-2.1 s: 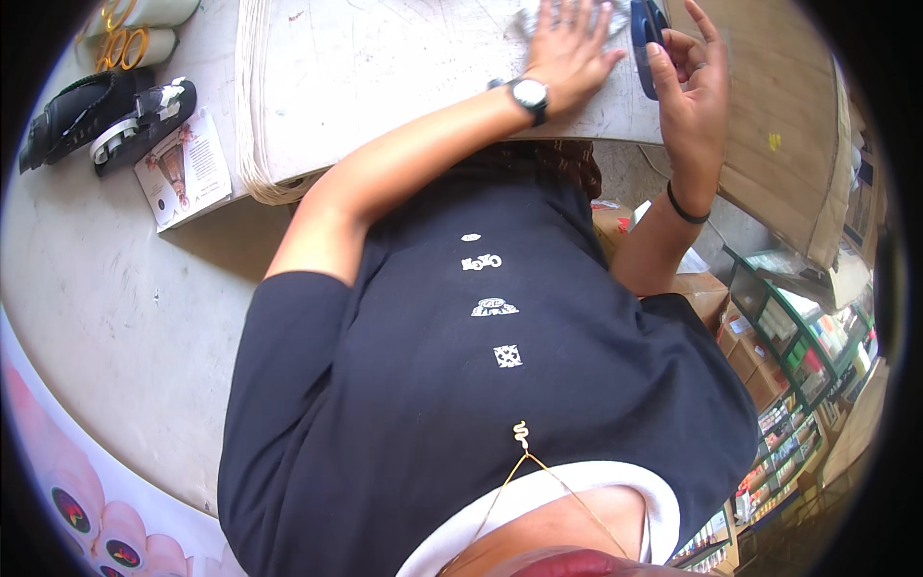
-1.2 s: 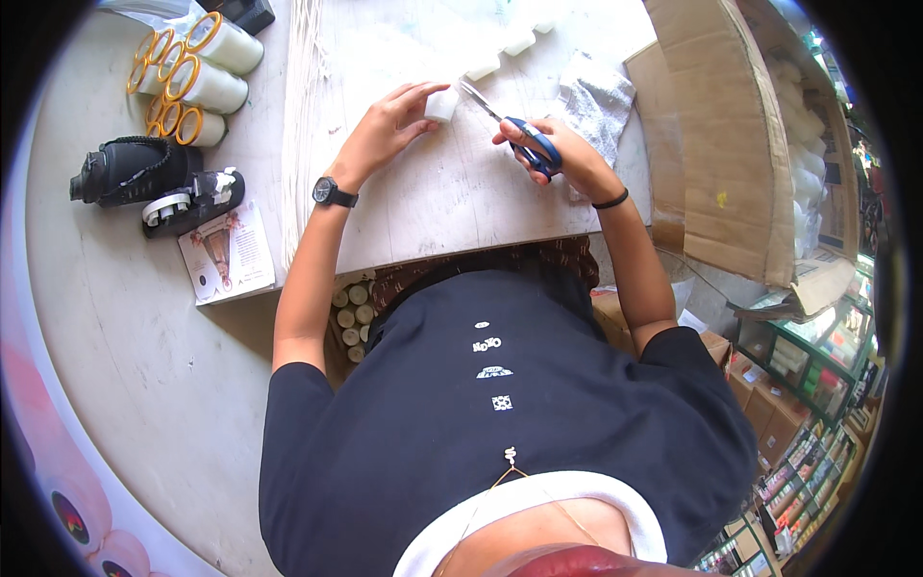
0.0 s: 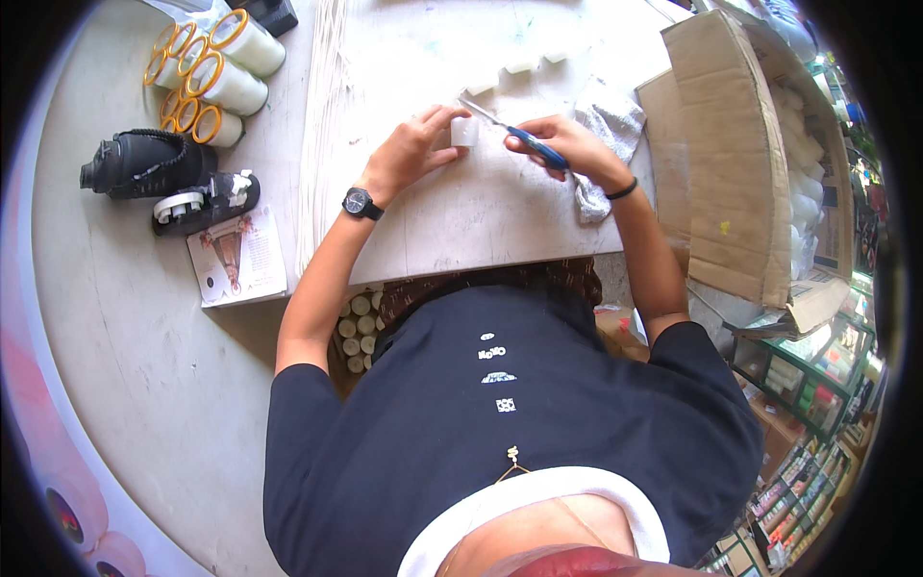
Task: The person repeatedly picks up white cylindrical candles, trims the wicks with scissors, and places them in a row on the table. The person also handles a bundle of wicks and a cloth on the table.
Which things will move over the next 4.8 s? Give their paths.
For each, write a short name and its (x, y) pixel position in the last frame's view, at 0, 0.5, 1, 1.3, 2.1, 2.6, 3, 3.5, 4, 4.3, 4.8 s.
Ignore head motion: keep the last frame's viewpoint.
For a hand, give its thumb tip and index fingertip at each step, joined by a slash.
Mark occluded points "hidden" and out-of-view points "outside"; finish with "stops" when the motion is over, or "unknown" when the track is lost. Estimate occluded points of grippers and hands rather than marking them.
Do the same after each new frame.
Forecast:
blue-handled scissors: (516, 134) (554, 155) (568, 157) stops
small white cylindrical candle: (464, 131) (452, 158) (456, 161) (456, 163) (463, 157) outside outside (629, 11) (612, 4) (607, 6) (601, 1)
left hand: (461, 151)/(472, 114) (461, 173)/(451, 155) (451, 173)/(450, 164) (454, 173)/(451, 165) (462, 165)/(452, 150) (361, 90)/(360, 49) (349, 152)/(340, 133) (472, 122)/(457, 93) (487, 110)/(495, 84) (485, 118)/(489, 90) (480, 126)/(493, 90)
right hand: (506, 140)/(517, 155) (568, 168)/(571, 141) (461, 173)/(457, 161) (456, 171)/(456, 162) (462, 162)/(457, 156) outside outside (618, 3)/(639, 4) (604, 5)/outside (598, 10)/(613, 0) (594, 7)/outside

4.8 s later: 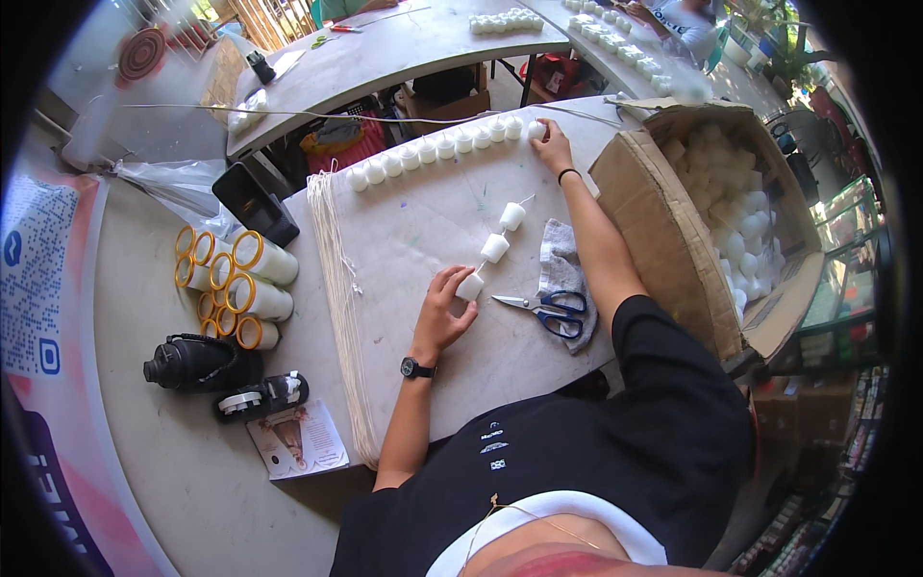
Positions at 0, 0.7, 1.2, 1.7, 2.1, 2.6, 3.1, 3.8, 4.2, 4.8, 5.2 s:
blue-handled scissors: (541, 309) (541, 309) (541, 309) (543, 310) (561, 308) (554, 327) (539, 332) (534, 319) stops
small white cylindrical candle: (470, 287) (472, 284) (475, 285) (478, 287) (479, 282) (479, 313) (470, 317) (475, 308) (475, 310) (480, 309) (468, 313)
small white cylindrical candle: (495, 248) (495, 248) (495, 248) (495, 248) (495, 248) (496, 271) (487, 271) stops
small white cylindrical candle: (512, 216) (512, 216) (512, 216) (512, 216) (512, 216) (509, 236) stops
left hand: (472, 301)/(474, 269) (474, 304)/(473, 267) (473, 303)/(479, 268) (475, 302)/(485, 269) (481, 302)/(482, 269) (479, 333)/(483, 299) (480, 330)/(482, 302) (481, 320)/(474, 292) (479, 325)/(477, 295) (490, 313)/(476, 296) (477, 310)/(468, 303)
right hand: (532, 138)/(538, 119) (527, 147)/(532, 142) (568, 310)/(570, 289) (555, 322)/(552, 293) (563, 326)/(565, 300) (542, 337)/(539, 336) (526, 342)/(527, 342) (521, 338)/(531, 334) (519, 342)/(530, 333) (525, 339)/(535, 328) (525, 335)/(529, 337)

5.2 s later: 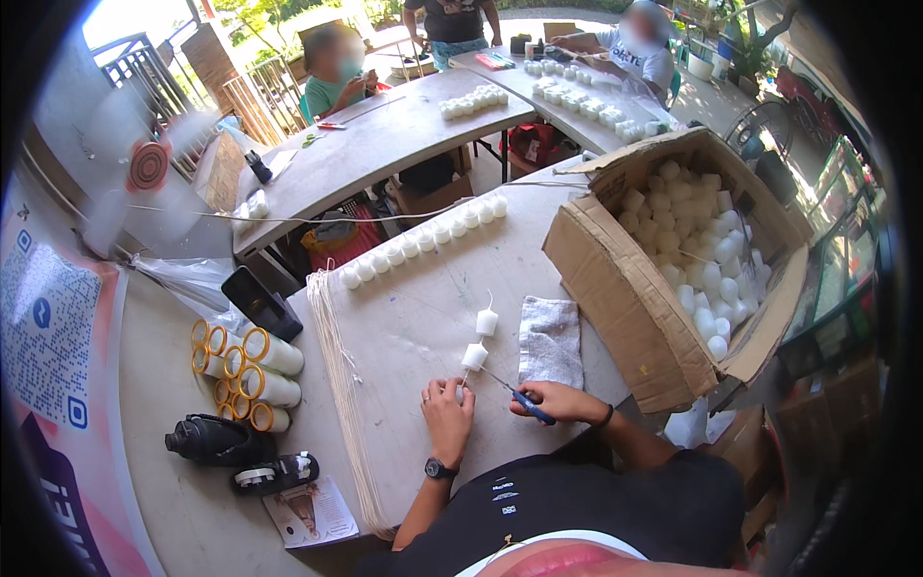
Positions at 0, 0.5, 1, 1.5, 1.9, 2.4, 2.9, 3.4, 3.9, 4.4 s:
blue-handled scissors: (518, 397) (519, 397) (510, 387) (499, 391) (494, 397) (514, 391) (511, 395) (527, 393) stops
small white cylindrical candle: (459, 394) (454, 390) (448, 393) (446, 393) (442, 394) (442, 402) (454, 411) (446, 411) (448, 417) (445, 428)
left hand: (467, 391)/(458, 385) (464, 380)/(458, 378) (462, 382)/(454, 378) (461, 380)/(455, 378) (458, 385)/(454, 383) (458, 389)/(453, 388) (462, 406)/(457, 399) (455, 409)/(447, 401) (451, 412)/(454, 404) (448, 426)/(450, 419)
right hand: (510, 409)/(519, 409) (512, 407)/(517, 410) (506, 381)/(511, 404) (493, 390)/(500, 406) (487, 397)/(494, 410) (528, 405)/(520, 385) (496, 414)/(491, 381) (461, 420)/(450, 396) (464, 420)/(449, 401) (454, 432)/(444, 415)

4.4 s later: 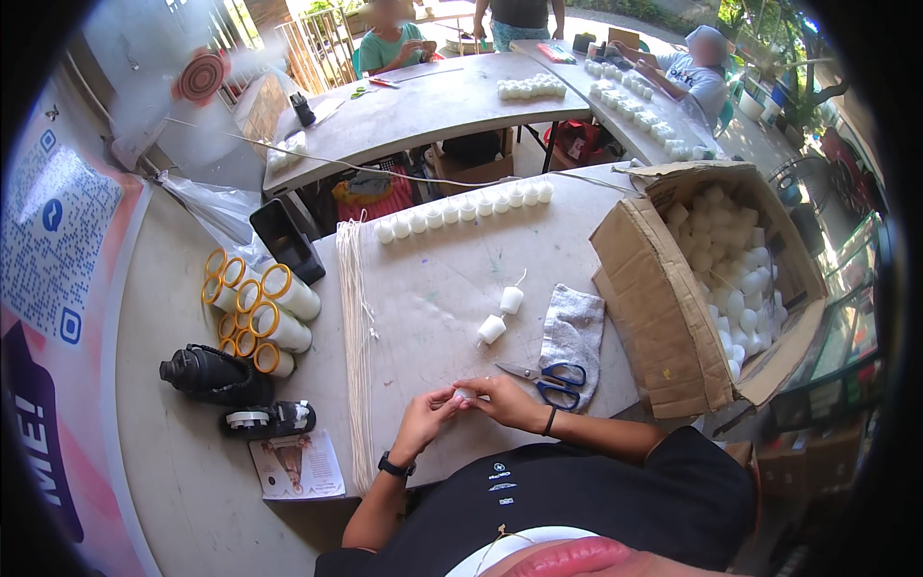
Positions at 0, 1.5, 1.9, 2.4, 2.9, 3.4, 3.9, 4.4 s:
small white cylindrical candle: (461, 397) (464, 379) (518, 243) (542, 231) (573, 203) (561, 189) stops
left hand: (457, 397)/(459, 391) (442, 366)/(446, 367) (376, 363)/(409, 361) (430, 372)/(435, 371) (438, 371)/(438, 364) (439, 371)/(438, 366) (490, 351)/(475, 325) (499, 349)/(489, 318)
right hand: (464, 404)/(457, 385) (465, 375)/(456, 368) (540, 229)/(507, 236) (555, 222)/(544, 224) (567, 206)/(589, 187) (557, 196)/(578, 172) (510, 311)/(513, 300) (504, 334)/(497, 319)

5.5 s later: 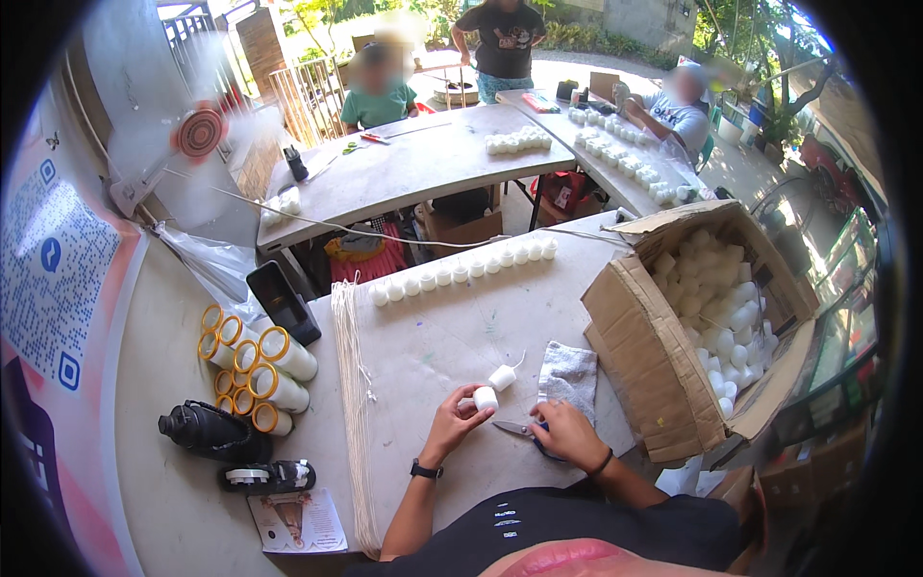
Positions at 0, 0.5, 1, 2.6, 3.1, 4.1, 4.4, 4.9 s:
blue-handled scissors: (532, 434) (537, 435) (529, 430) (496, 435) (496, 435) (500, 437) (500, 432) (500, 428)
small white cylindrical candle: (485, 400) (478, 403) (465, 401) (461, 404) stops
small white cylindrical candle: (502, 378) (499, 386) (492, 388) (484, 394) stops
left hand: (492, 409)/(483, 388) (486, 410)/(476, 390) (460, 402)/(470, 391) (450, 405)/(467, 392) (451, 406)/(470, 395) (438, 398)/(467, 392) stops
right hand: (535, 430)/(537, 416) (557, 448)/(559, 431) (540, 439)/(530, 451) (512, 431)/(498, 462) (514, 427)/(495, 461) (522, 427)/(500, 462) (524, 421)/(499, 457) (524, 419)/(497, 455)

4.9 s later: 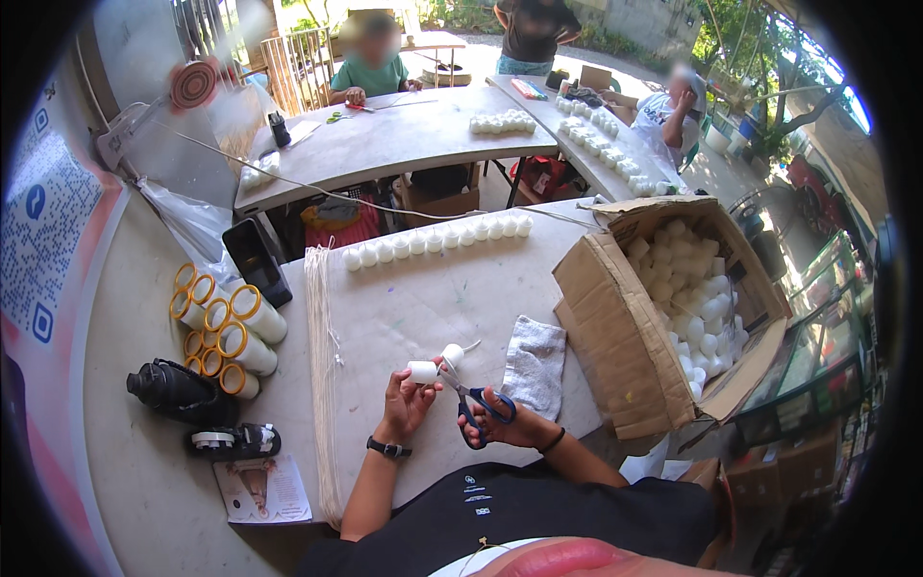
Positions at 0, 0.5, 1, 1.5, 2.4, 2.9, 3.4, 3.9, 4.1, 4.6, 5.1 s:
blue-handled scissors: (467, 395) (460, 390) (459, 386) (461, 380) (461, 382) (461, 381) (459, 385) (459, 383) (454, 387) (453, 387) (511, 365)
right hand: (491, 389)/(463, 425) (485, 379)/(459, 417) (489, 377)/(458, 416) (492, 371)/(457, 410) (495, 374)/(456, 412) (495, 376)/(456, 409) (496, 390)/(454, 414) (489, 394)/(454, 409) (479, 396)/(450, 411) (469, 396)/(450, 410) (507, 389)/(526, 380)

